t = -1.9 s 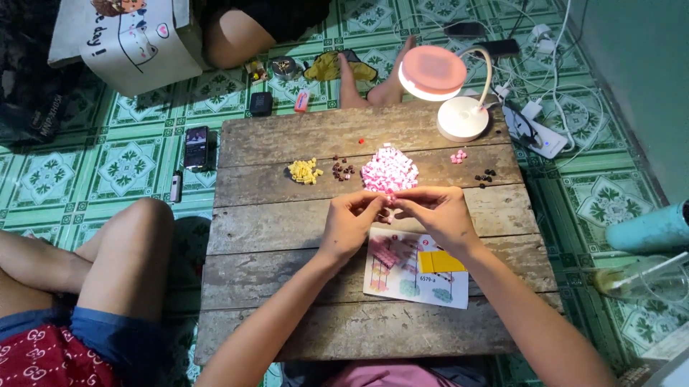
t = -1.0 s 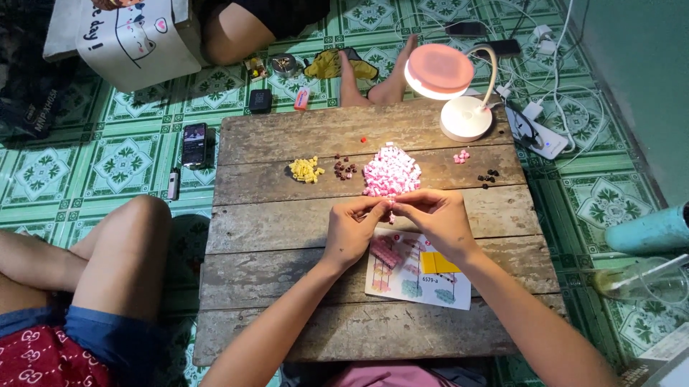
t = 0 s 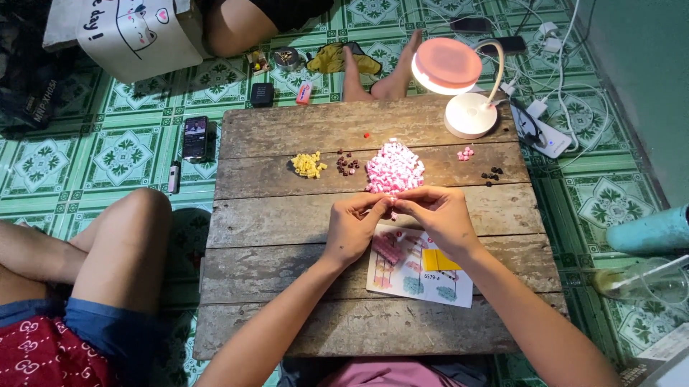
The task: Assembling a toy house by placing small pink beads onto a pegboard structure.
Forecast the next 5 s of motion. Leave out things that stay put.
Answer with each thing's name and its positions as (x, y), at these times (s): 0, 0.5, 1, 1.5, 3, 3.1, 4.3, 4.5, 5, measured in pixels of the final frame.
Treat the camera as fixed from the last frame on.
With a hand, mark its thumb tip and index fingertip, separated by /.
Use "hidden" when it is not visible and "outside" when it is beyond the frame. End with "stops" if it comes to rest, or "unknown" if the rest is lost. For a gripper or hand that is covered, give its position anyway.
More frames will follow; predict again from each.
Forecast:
left hand: (388, 200)/(392, 194) (389, 198)/(392, 193) (388, 198)/(391, 193) (388, 200)/(393, 196) (379, 196)/(383, 188) (379, 196)/(385, 189) (390, 209)/(390, 195) (392, 210)/(392, 197) (391, 216)/(393, 201)
right hand: (395, 204)/(395, 192) (393, 204)/(395, 192) (393, 204)/(394, 193) (393, 207)/(392, 195) (403, 219)/(392, 214) (397, 219)/(389, 210) (394, 208)/(391, 195) (393, 208)/(392, 197) (406, 208)/(403, 197)

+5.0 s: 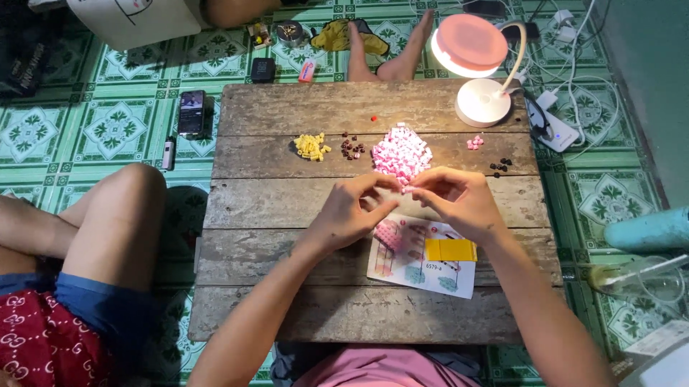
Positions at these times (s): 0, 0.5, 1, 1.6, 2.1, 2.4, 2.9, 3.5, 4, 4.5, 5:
small pink bead piece: (408, 189) (406, 219) (406, 220) (403, 220) (399, 218) hidden hidden hidden hidden hidden hidden
left hand: (397, 204)/(400, 188) (391, 248)/(386, 236) (398, 239)/(384, 226) (391, 241)/(384, 221) (389, 242)/(382, 226) stops
right hand: (413, 197)/(410, 185) (410, 221)/(404, 212) (412, 231)/(404, 218) (411, 233)/(403, 221) (406, 231)/(397, 218) (405, 230)/(396, 217) (406, 232)/(396, 220) (406, 232)/(395, 219) (406, 232)/(394, 220) (409, 236)/(400, 229) (409, 232)/(405, 233)

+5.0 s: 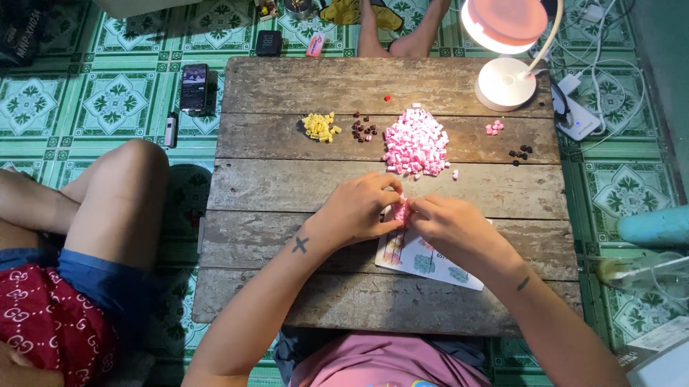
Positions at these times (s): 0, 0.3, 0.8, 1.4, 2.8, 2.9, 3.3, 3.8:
left hand: (396, 227)/(393, 211) (398, 228)/(393, 213) (400, 226)/(394, 214) (402, 224)/(397, 212) (399, 224)/(391, 206) (398, 222)/(390, 206) (390, 211)/(388, 205) (395, 210)/(385, 203)
right hand: (421, 220)/(417, 222) (422, 224)/(411, 213) (402, 241)/(414, 192) (386, 248)/(403, 199) (396, 240)/(403, 200) (394, 241)/(401, 204) (407, 225)/(405, 203) (416, 223)/(421, 221)

